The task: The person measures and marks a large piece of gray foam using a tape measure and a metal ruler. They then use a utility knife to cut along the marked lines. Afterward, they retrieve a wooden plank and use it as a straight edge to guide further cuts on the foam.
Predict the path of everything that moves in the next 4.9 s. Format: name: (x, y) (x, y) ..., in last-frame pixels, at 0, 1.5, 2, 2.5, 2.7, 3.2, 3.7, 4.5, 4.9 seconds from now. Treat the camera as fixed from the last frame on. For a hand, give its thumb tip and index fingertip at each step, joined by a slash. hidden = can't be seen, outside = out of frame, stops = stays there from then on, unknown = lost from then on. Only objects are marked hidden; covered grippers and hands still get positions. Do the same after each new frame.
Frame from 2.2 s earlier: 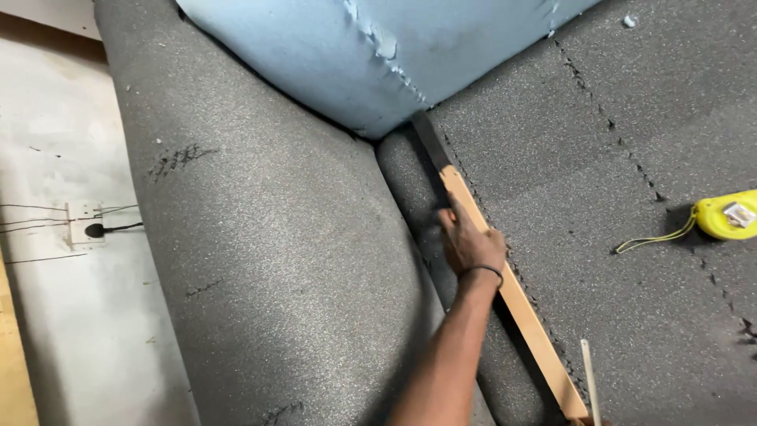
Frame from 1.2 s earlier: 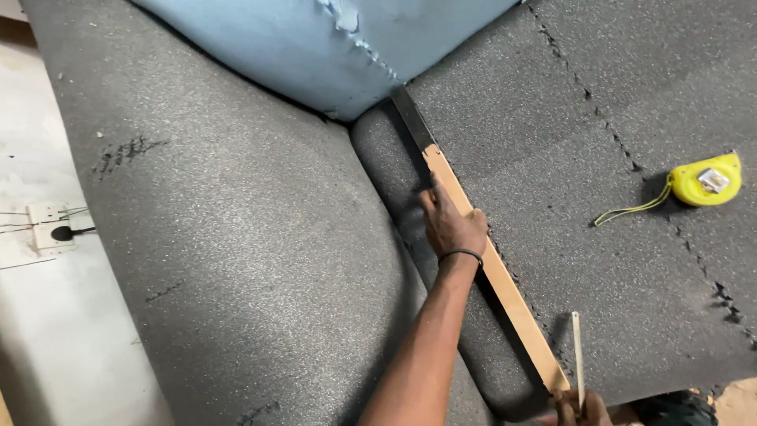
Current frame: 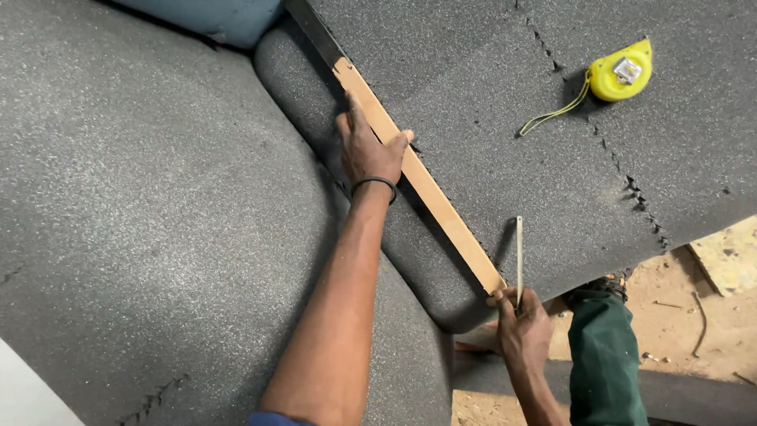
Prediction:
wooden plank with black end: (395, 143) (407, 156) (406, 153) (406, 153) (405, 153) (401, 150) (726, 185) outside outside
thin metal hacksaw blade: (519, 265) (324, 11) (336, 25) (437, 171) (479, 235) (590, 286) outside outside outside
left hand: (411, 134)/(345, 91) (411, 163)/(363, 100) (411, 162)/(362, 94) (415, 164)/(370, 105) (417, 163)/(361, 93) (414, 138)/(353, 102) (749, 170)/(683, 104) outside outside
right hand: (498, 291)/(499, 298) (349, 40)/(352, 39) (365, 57)/(352, 43) (459, 202)/(455, 191) (514, 275)/(482, 232) (620, 350)/(620, 307) outside outside outside

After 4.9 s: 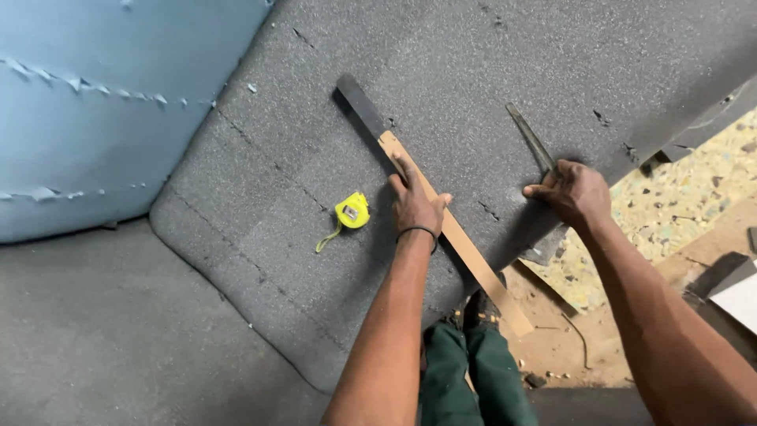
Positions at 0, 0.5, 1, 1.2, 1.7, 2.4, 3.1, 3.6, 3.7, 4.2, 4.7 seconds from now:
wooden plank with black end: (432, 205) (437, 208) (432, 206) (428, 205) (444, 200) (414, 155) (396, 141) (389, 133) (387, 133) stops
thin metal hacksaw blade: (533, 138) (530, 151) (517, 158) (521, 159) (547, 260) (530, 223) (500, 208) (493, 199) (493, 199) (496, 194) (503, 193)
left hand: (447, 195)/(396, 153) (451, 197)/(400, 159) (442, 194)/(395, 156) (439, 198)/(392, 163) (444, 185)/(391, 149) (415, 139)/(358, 110) (398, 129)/(347, 101) (406, 139)/(348, 101) (406, 147)/(348, 101) stops
right hand: (529, 193)/(550, 193) (532, 191)/(564, 187) (527, 197)/(554, 197) (525, 202)/(558, 197) (544, 289)/(540, 297) (520, 260)/(534, 252) (506, 244)/(514, 240) (493, 234)/(509, 231) (492, 232)/(508, 234) (491, 230)/(496, 233) (498, 228)/(503, 227)

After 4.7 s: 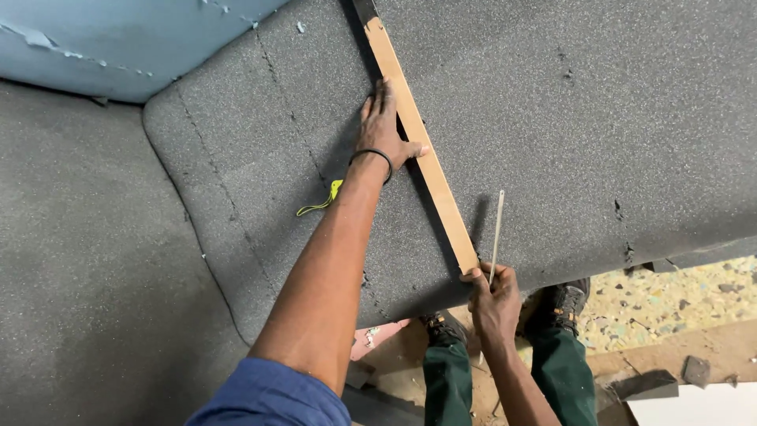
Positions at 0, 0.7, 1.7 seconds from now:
thin metal hacksaw blade: (497, 237) (496, 152) (473, 128)
left hand: (427, 153)/(386, 79) (431, 153)/(390, 79) (411, 136)/(393, 78)
right hand: (477, 267)/(482, 268) (495, 205)/(491, 196) (447, 198)/(462, 176)

